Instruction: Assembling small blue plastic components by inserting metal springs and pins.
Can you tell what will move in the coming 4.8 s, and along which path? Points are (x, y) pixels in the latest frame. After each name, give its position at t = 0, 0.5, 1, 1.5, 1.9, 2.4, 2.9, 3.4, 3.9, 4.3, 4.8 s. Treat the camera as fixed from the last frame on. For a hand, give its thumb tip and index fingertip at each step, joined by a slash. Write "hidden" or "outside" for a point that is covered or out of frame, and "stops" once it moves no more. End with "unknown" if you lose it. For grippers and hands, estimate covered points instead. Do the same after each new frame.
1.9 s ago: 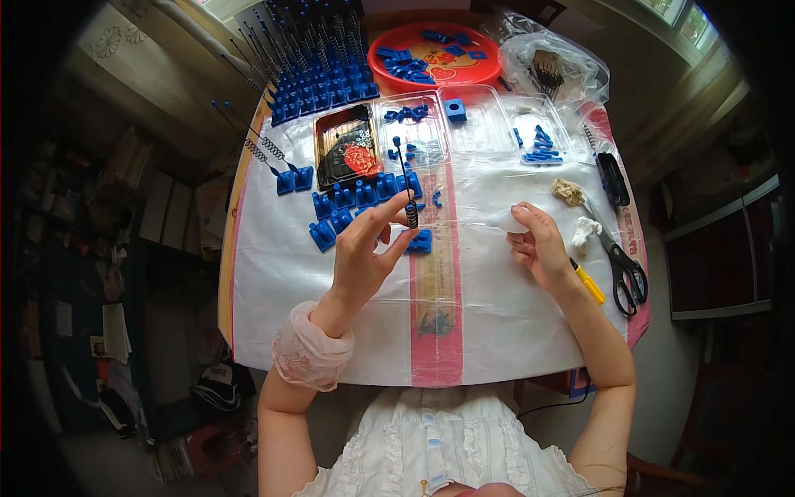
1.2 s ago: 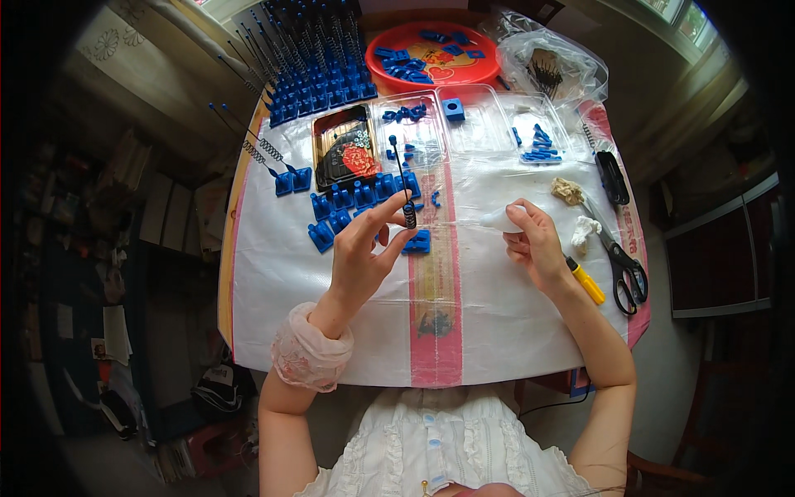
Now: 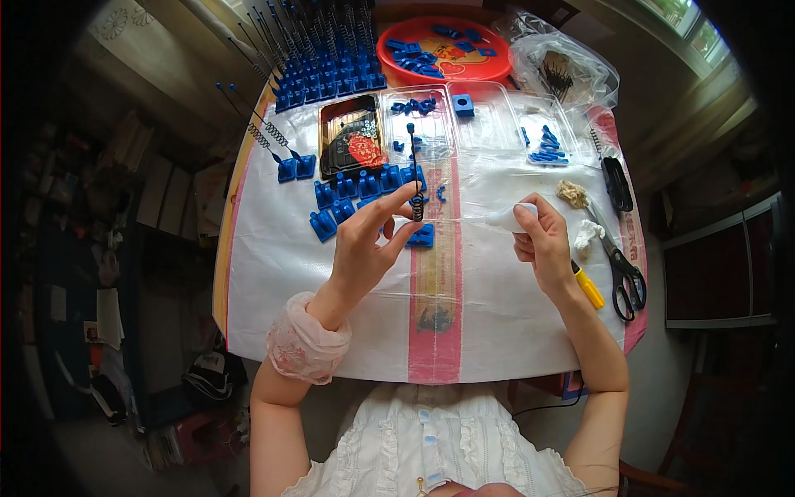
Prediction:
small white glue bottle: (514, 220) (514, 219) (515, 219) (514, 224) (512, 227) (514, 226) (562, 203) (583, 247) (506, 303) (497, 290) (494, 286)
right hand: (517, 206)/(518, 216) (517, 206)/(518, 216) (519, 206)/(521, 216) (521, 215)/(523, 223) (519, 215)/(520, 223) (520, 214)/(520, 221) (577, 194)/(566, 198) (580, 259)/(588, 241) (500, 305)/(508, 298) (492, 295)/(500, 284) (490, 291)/(498, 281)

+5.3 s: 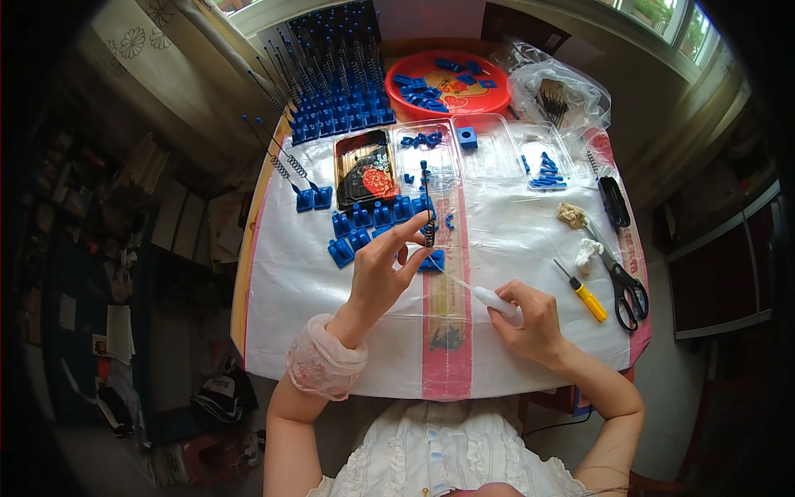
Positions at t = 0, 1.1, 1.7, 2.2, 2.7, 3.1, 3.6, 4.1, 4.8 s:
small white glue bottle: (498, 303) (542, 204) (496, 209) (485, 210) (485, 211) (487, 211) (518, 206) (538, 217) (521, 225)
right hand: (495, 309)/(504, 299) (550, 194)/(539, 195) (496, 195)/(492, 202) (486, 196)/(480, 204) (484, 198)/(479, 205) (489, 199)/(483, 205) (518, 195)/(513, 201) (532, 225)/(531, 204) (515, 234)/(521, 213)

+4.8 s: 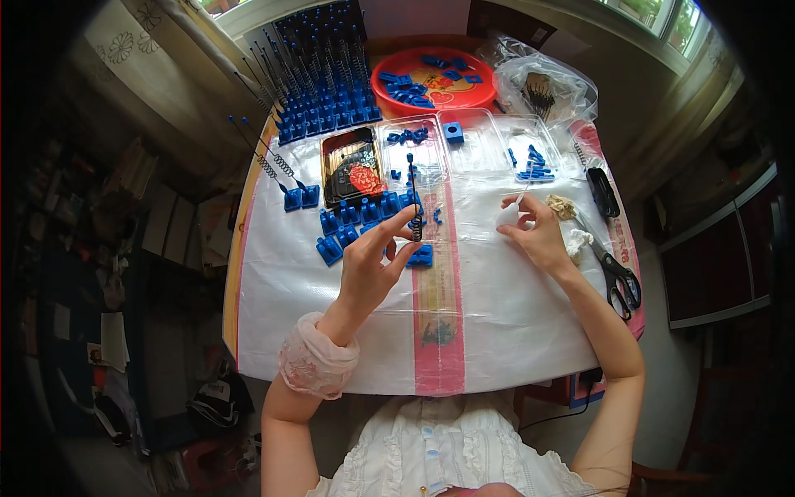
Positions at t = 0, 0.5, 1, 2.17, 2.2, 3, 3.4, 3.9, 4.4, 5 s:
black spring antenna with blue tip: (415, 207) (420, 207) (429, 211) (432, 209) (434, 208) (461, 222) (469, 225) (467, 220) (468, 219) (473, 216)
blue plastic base with stem: (421, 255) (421, 255) (421, 255) (421, 255) (421, 255) (432, 258) (438, 257) stops
left hand: (419, 248)/(412, 206) (420, 248)/(414, 204) (421, 248)/(420, 205) (405, 249)/(400, 207) (408, 256)/(403, 215) (425, 270)/(419, 251) (428, 272)/(418, 255) stops
right hand: (503, 227)/(509, 206) (447, 247)/(445, 227) (427, 248)/(424, 229) (425, 244)/(422, 232) (426, 244)/(422, 232) (437, 252)/(431, 234) (442, 255)/(435, 236) stops

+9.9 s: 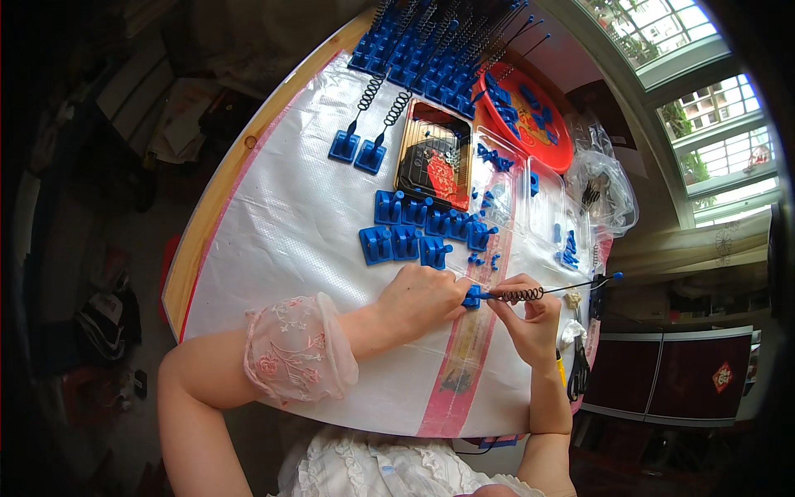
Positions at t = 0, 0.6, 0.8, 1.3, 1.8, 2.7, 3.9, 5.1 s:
black spring antenna with blue tip: (543, 292) (543, 292) (544, 292) (549, 289) (605, 286) (608, 305) (594, 300) (590, 320)
blue plastic base with stem: (472, 296) (471, 296) (471, 296) (473, 299) (511, 295) (516, 317) (501, 333) (498, 312)
left hand: (464, 310)/(455, 292) (464, 310)/(455, 292) (463, 311)/(456, 291) (470, 315)/(480, 277) (488, 312)/(502, 272) (516, 332)/(524, 308) (497, 311)/(506, 339) (493, 332)/(505, 291)
right hand: (491, 303)/(492, 291) (492, 301)/(493, 292) (492, 301)/(493, 290) (495, 301)/(497, 292) (545, 298)/(549, 288) (551, 318)/(556, 310) (534, 321)/(538, 318) (527, 321)/(533, 311)

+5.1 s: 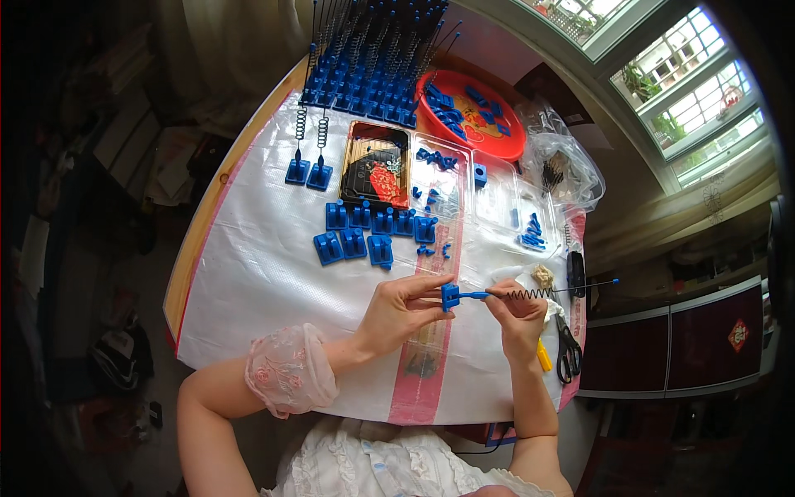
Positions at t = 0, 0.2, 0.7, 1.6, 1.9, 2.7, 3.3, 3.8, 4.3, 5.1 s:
black spring antenna with blue tip: (550, 291) (546, 287) (542, 281) (537, 278) (537, 291) (528, 301) stops
blue plastic base with stem: (451, 296) (449, 298) (445, 306) (442, 308) (441, 296) (435, 292) stops
left hand: (447, 314)/(454, 274) (446, 314)/(452, 279) (442, 305)/(452, 308) (436, 301)/(447, 311) (436, 306)/(446, 282) (426, 305)/(443, 272) (429, 307)/(440, 275) (428, 304)/(437, 282) (429, 305)/(438, 284) (430, 289)/(431, 305)
right hand: (485, 302)/(487, 290) (483, 302)/(485, 292) (478, 301)/(481, 298) (473, 300)/(476, 299) (472, 301)/(475, 296) (465, 301)/(469, 293) (466, 300)/(470, 295) (466, 300)/(469, 295) (465, 300)/(467, 297) (461, 300)/(464, 300)

